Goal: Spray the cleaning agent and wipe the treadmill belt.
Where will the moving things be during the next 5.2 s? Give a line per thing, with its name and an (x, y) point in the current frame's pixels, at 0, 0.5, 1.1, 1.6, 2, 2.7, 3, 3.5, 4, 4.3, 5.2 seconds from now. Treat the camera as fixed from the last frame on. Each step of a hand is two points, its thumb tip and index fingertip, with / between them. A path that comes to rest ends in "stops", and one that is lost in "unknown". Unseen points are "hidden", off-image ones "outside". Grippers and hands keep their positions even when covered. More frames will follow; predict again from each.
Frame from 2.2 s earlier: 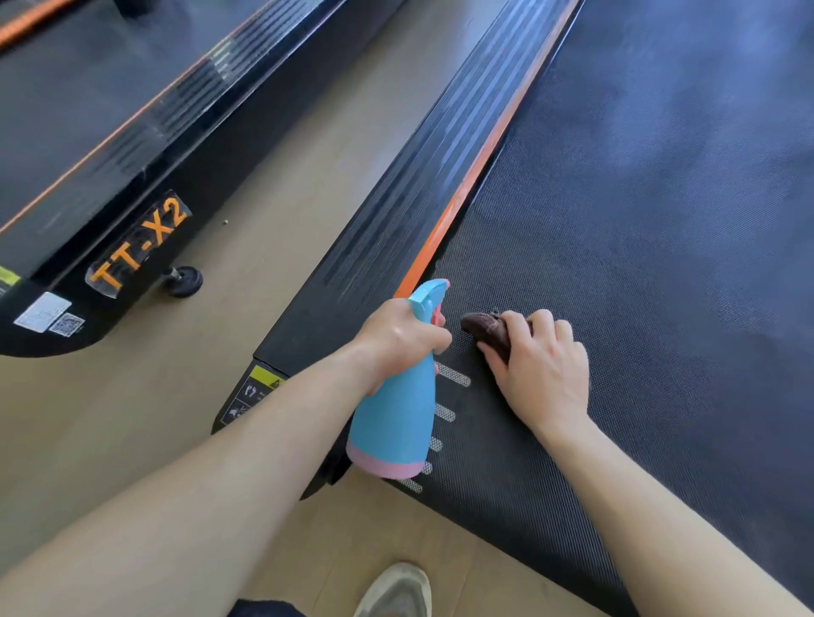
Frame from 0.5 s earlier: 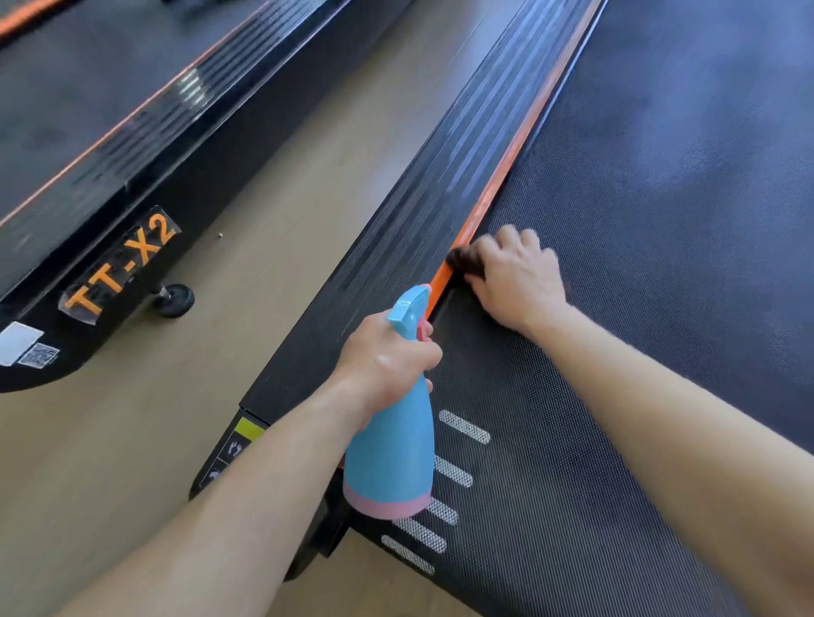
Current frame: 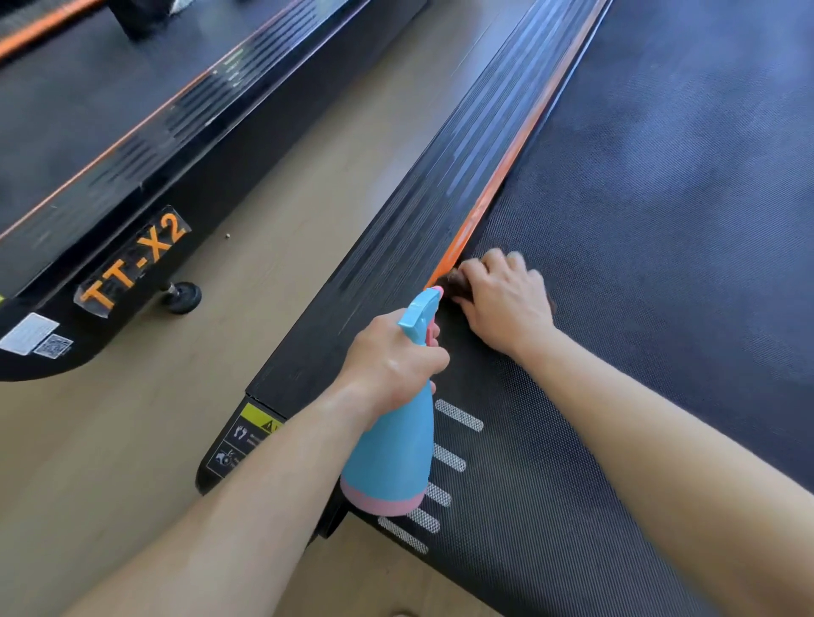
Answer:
blue spray bottle with pink trim: (396, 420) (407, 426) (403, 422) (399, 414) (394, 441) (358, 544) (340, 613) (311, 609) (267, 602) (252, 596) (247, 597)
dark brown cloth: (463, 284) (505, 328) (496, 220) (480, 237) (482, 277) (488, 415) (487, 412) (492, 407) (393, 436) (432, 328) (419, 350)
left hand: (435, 359)/(443, 343) (451, 364)/(452, 349) (440, 362)/(452, 331) (432, 355)/(439, 326) (427, 381)/(436, 350) (411, 476)/(422, 420) (397, 545)/(420, 465) (360, 522)/(361, 522) (316, 528)/(337, 463) (296, 527)/(323, 467) (294, 530)/(323, 472)
right hand: (457, 298)/(475, 274) (502, 343)/(518, 316) (489, 232)/(513, 219) (472, 252)/(494, 235) (475, 291)/(496, 272) (485, 431)/(515, 417) (483, 422)/(511, 407) (481, 422)/(512, 402) (394, 451)/(416, 426) (424, 345)/(453, 330) (409, 367)/(438, 349)

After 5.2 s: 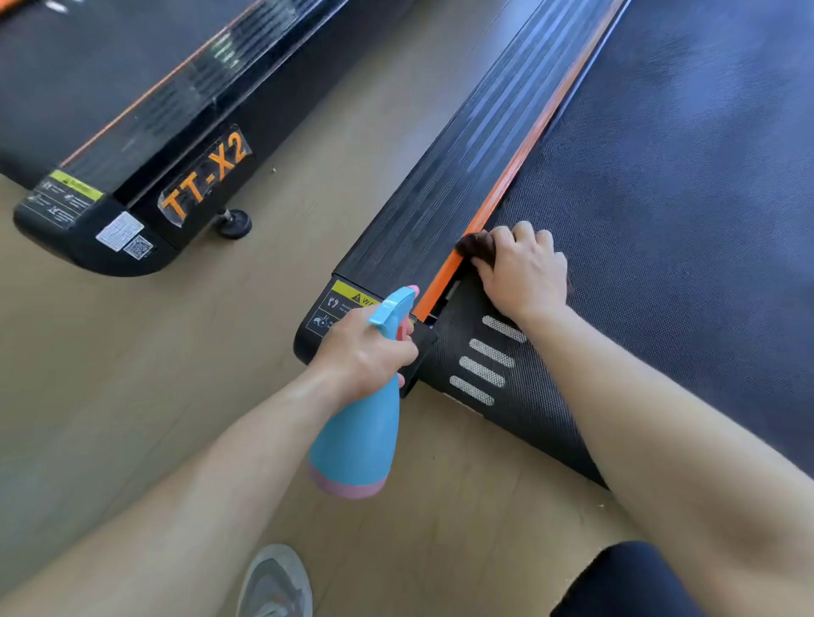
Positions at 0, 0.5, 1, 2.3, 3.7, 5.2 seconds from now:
blue spray bottle with pink trim: (362, 406) (383, 425) (389, 509) (371, 481) (439, 495) (510, 445)
dark brown cloth: (483, 248) (486, 280) (519, 374) (451, 371) (645, 456) (717, 372)
left hand: (406, 350)/(414, 325) (428, 374)/(438, 360) (431, 455)/(440, 420) (412, 417)/(418, 384) (508, 473)/(503, 469) (580, 413)/(586, 405)
right hand: (474, 261)/(500, 248) (478, 297)/(504, 281) (513, 386)/(545, 372) (466, 378)/(471, 358) (623, 458)/(654, 447) (695, 378)/(731, 382)

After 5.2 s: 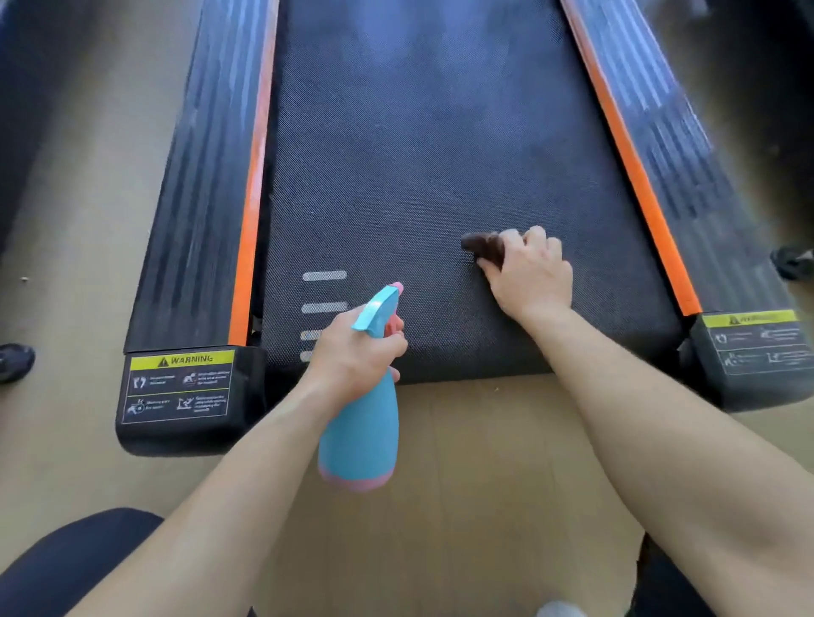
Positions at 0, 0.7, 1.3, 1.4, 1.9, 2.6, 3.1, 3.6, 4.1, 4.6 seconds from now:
blue spray bottle with pink trim: (364, 402) (410, 397) (454, 419) (448, 418) (431, 402) (367, 405) (340, 401) (418, 401) (486, 410) (461, 374)
dark brown cloth: (491, 248) (500, 335) (605, 297) (593, 266) (540, 247) (454, 323) (428, 324) (524, 339) (644, 336) (595, 247)
left hand: (400, 342)/(404, 332) (456, 341)/(457, 322) (506, 377)/(499, 372) (500, 373)/(494, 369) (476, 354)/(485, 328) (413, 352)/(420, 338) (386, 345)/(402, 315) (473, 356)/(490, 330) (541, 376)/(539, 374) (520, 335)/(529, 329)
right hand: (480, 261)/(504, 249) (496, 350)/(516, 331) (588, 304)/(613, 287) (579, 271)/(606, 261) (533, 258)/(557, 246) (456, 335)/(476, 317) (425, 334)/(445, 313) (513, 350)/(537, 329) (627, 342)/(656, 333) (586, 254)/(611, 247)

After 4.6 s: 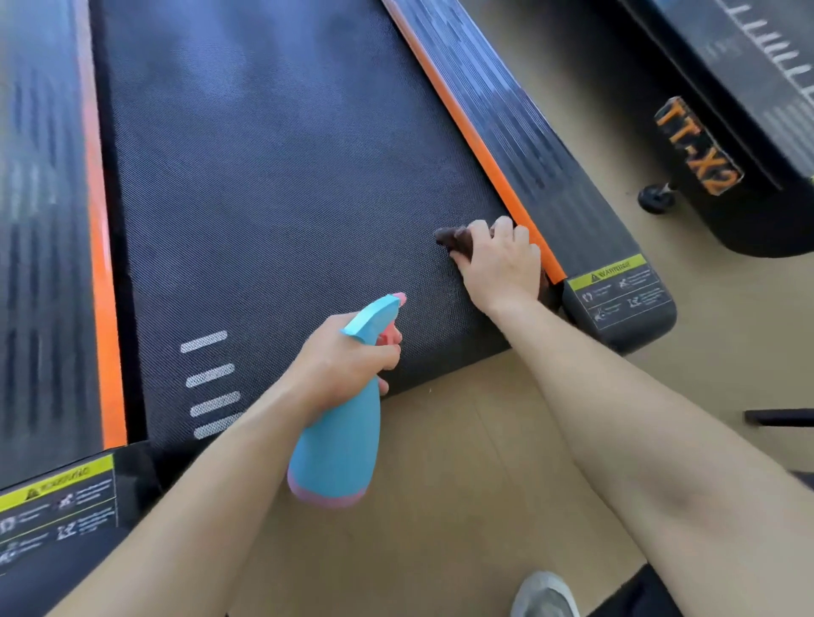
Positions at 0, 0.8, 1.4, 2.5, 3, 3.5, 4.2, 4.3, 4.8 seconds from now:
blue spray bottle with pink trim: (343, 413) (317, 391) (368, 395) (384, 401) (367, 394) (291, 404) (291, 407) (286, 407) (300, 408)
dark brown cloth: (463, 242) (461, 246) (454, 303) (502, 293) (479, 294) (446, 255) (434, 279) (433, 272) (473, 241)
left hand: (392, 357)/(402, 347) (369, 342)/(369, 342) (412, 349)/(417, 344) (436, 349)/(434, 344) (409, 340)/(409, 337) (353, 342)/(356, 333) (342, 345)/(349, 339) (341, 343)/(348, 334) (358, 349)/(365, 339)
right hand: (456, 250)/(478, 237) (449, 257)/(473, 245) (452, 318)/(473, 300) (504, 300)/(527, 296) (474, 303)/(500, 299) (432, 266)/(470, 236) (428, 286)/(450, 246) (433, 280)/(441, 247) (460, 257)/(477, 229)

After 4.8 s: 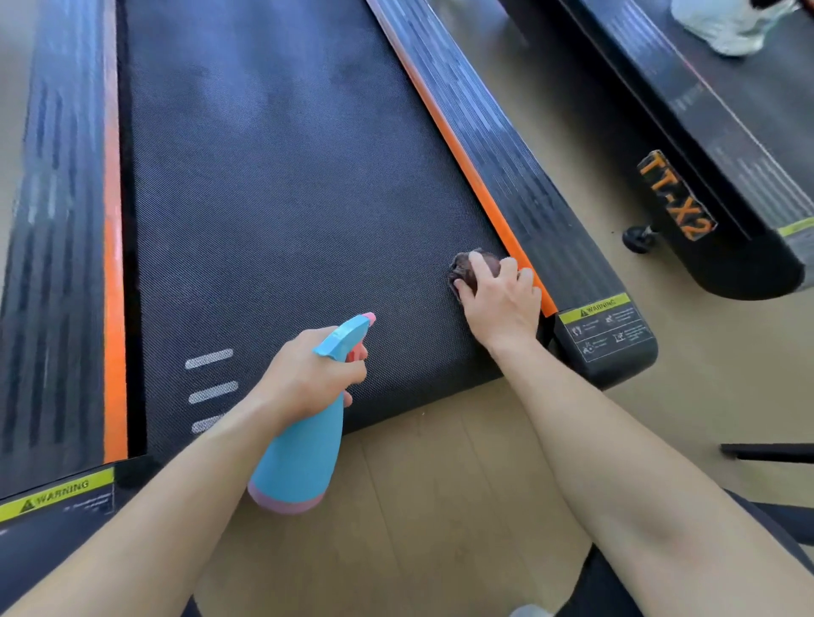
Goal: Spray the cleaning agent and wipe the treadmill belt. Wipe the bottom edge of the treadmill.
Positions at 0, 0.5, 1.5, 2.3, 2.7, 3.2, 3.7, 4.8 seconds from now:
blue spray bottle with pink trim: (307, 426) (325, 426) (317, 444) (405, 475) (421, 483) (441, 490) (432, 496) (405, 484)
dark brown cloth: (472, 272) (477, 273) (509, 306) (498, 415) (506, 426) (517, 438) (531, 408) (479, 369)
left hand: (364, 371)/(371, 362) (379, 376)/(383, 364) (364, 401)/(367, 395) (448, 447)/(453, 436) (451, 458)/(454, 442) (468, 462)/(476, 444) (461, 463)/(469, 445) (427, 451)/(441, 425)
right hand: (459, 286)/(475, 261) (474, 298)/(479, 273) (501, 322)/(515, 311) (478, 427)/(496, 395) (496, 433)/(506, 400) (512, 439)/(529, 404) (521, 404)/(551, 375) (454, 374)/(461, 353)

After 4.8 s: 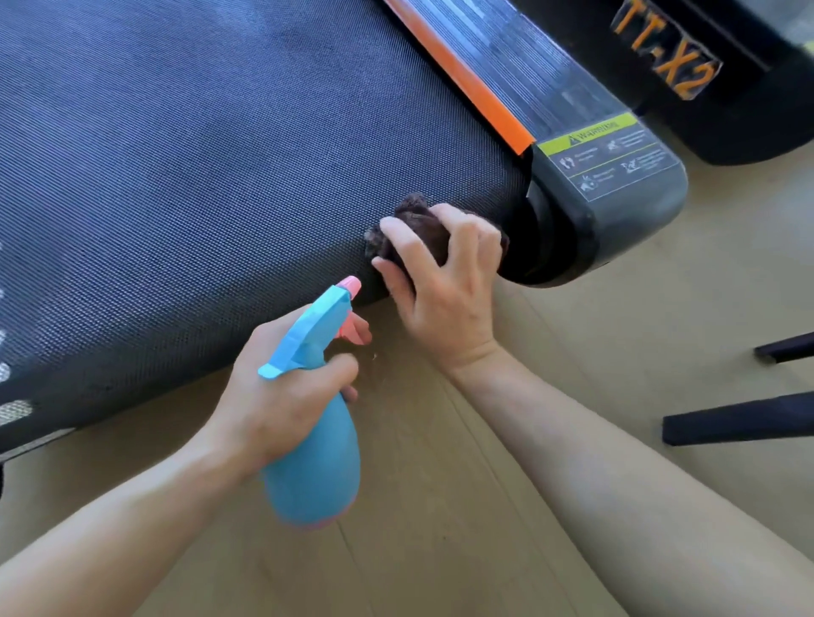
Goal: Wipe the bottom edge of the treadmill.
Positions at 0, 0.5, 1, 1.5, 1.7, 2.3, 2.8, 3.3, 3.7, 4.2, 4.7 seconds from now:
blue spray bottle with pink trim: (313, 424) (302, 425) (254, 488) (278, 559) (288, 516) (298, 534) (214, 552) (176, 573) (134, 606) outside outside
dark brown cloth: (424, 238) (431, 235) (454, 230) (399, 246) (412, 238) (446, 351) (312, 282) (338, 250) (390, 230) (375, 235) (372, 311)
left hand: (347, 366)/(371, 326) (341, 362)/(359, 323) (311, 396)/(315, 360) (321, 465)/(334, 429) (329, 439)/(342, 407) (332, 448)/(327, 456) (247, 469)/(263, 437) (211, 488)/(231, 447) (169, 515)/(195, 470) (112, 557)/(142, 508) (173, 541)/(194, 493)
right hand: (384, 247)/(395, 218) (411, 244)/(416, 215) (428, 232)/(431, 205) (375, 256)/(370, 232) (393, 242)/(393, 213) (430, 329)/(437, 299) (280, 298)/(282, 272) (300, 263)/(307, 241) (359, 233)/(364, 214) (350, 244)/(355, 221) (351, 326)/(350, 298)

